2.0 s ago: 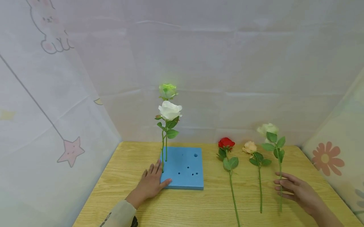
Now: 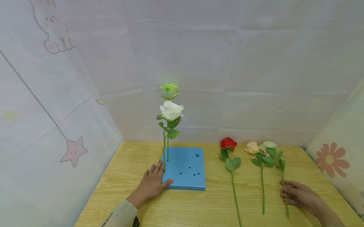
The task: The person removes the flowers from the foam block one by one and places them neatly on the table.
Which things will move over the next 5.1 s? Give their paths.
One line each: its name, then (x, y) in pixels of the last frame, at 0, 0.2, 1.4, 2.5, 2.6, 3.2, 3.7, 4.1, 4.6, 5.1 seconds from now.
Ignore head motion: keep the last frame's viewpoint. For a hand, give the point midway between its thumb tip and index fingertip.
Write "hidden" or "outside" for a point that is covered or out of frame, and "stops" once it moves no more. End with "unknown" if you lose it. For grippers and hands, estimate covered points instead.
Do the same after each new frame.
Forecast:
right hand: (276, 186) (278, 185) (258, 174) (217, 165) (213, 164) (199, 160) (190, 158) (183, 156) (174, 155) (167, 153)

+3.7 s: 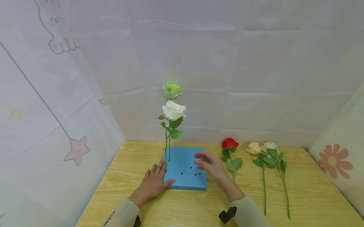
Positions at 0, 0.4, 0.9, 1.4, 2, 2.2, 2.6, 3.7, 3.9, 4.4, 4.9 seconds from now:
white rose: (167, 133) (167, 133) (167, 133) (167, 133) (167, 133) (167, 133) (167, 133) (170, 131) (171, 130) (175, 127) (178, 129)
right hand: (191, 158) (185, 156) (176, 155) (169, 153) (163, 150) (161, 151) (158, 151) (159, 150) (159, 149) (161, 146) (166, 149)

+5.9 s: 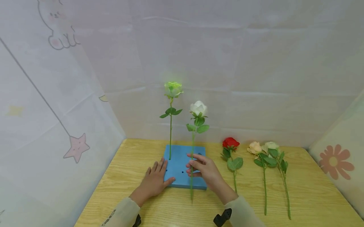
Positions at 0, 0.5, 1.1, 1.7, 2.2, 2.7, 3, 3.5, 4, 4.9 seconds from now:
white rose: (193, 139) (203, 142) (215, 146) (228, 150) (238, 156) (246, 162) (248, 165) (249, 168) (249, 172) (245, 172)
right hand: (184, 158) (193, 160) (206, 163) (219, 166) (230, 171) (238, 176) (241, 178) (242, 178) (242, 180) (244, 182)

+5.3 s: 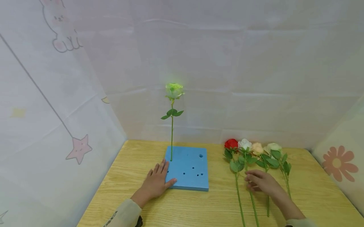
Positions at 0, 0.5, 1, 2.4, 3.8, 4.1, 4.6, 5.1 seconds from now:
right hand: (241, 174) (226, 167) (214, 162) (180, 143) (168, 133) (167, 132) (165, 135) (166, 132)

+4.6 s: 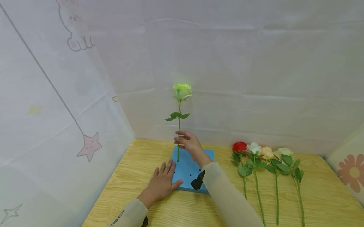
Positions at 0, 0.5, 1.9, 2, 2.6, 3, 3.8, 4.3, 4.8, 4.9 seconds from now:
light green rose: (180, 119) (181, 116) (210, 119) (213, 120) (232, 128) (242, 134) (266, 147) (279, 154) (293, 158) (297, 159)
right hand: (172, 135) (173, 132) (201, 139) (204, 140) (224, 149) (234, 154) (257, 167) (272, 174) (288, 179) (292, 180)

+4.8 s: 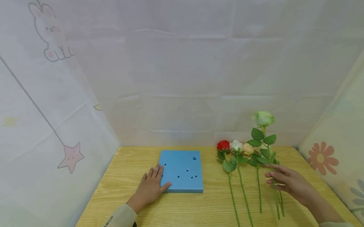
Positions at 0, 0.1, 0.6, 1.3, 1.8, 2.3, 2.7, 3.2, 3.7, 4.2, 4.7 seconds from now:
light green rose: (268, 150) (271, 151) (285, 152) (291, 158) (295, 163) (297, 168) (296, 170) (295, 173) (296, 174) stops
right hand: (266, 169) (269, 170) (282, 171) (290, 176) (293, 180) (293, 181) (291, 182) (291, 183) (292, 183) (294, 184) unknown

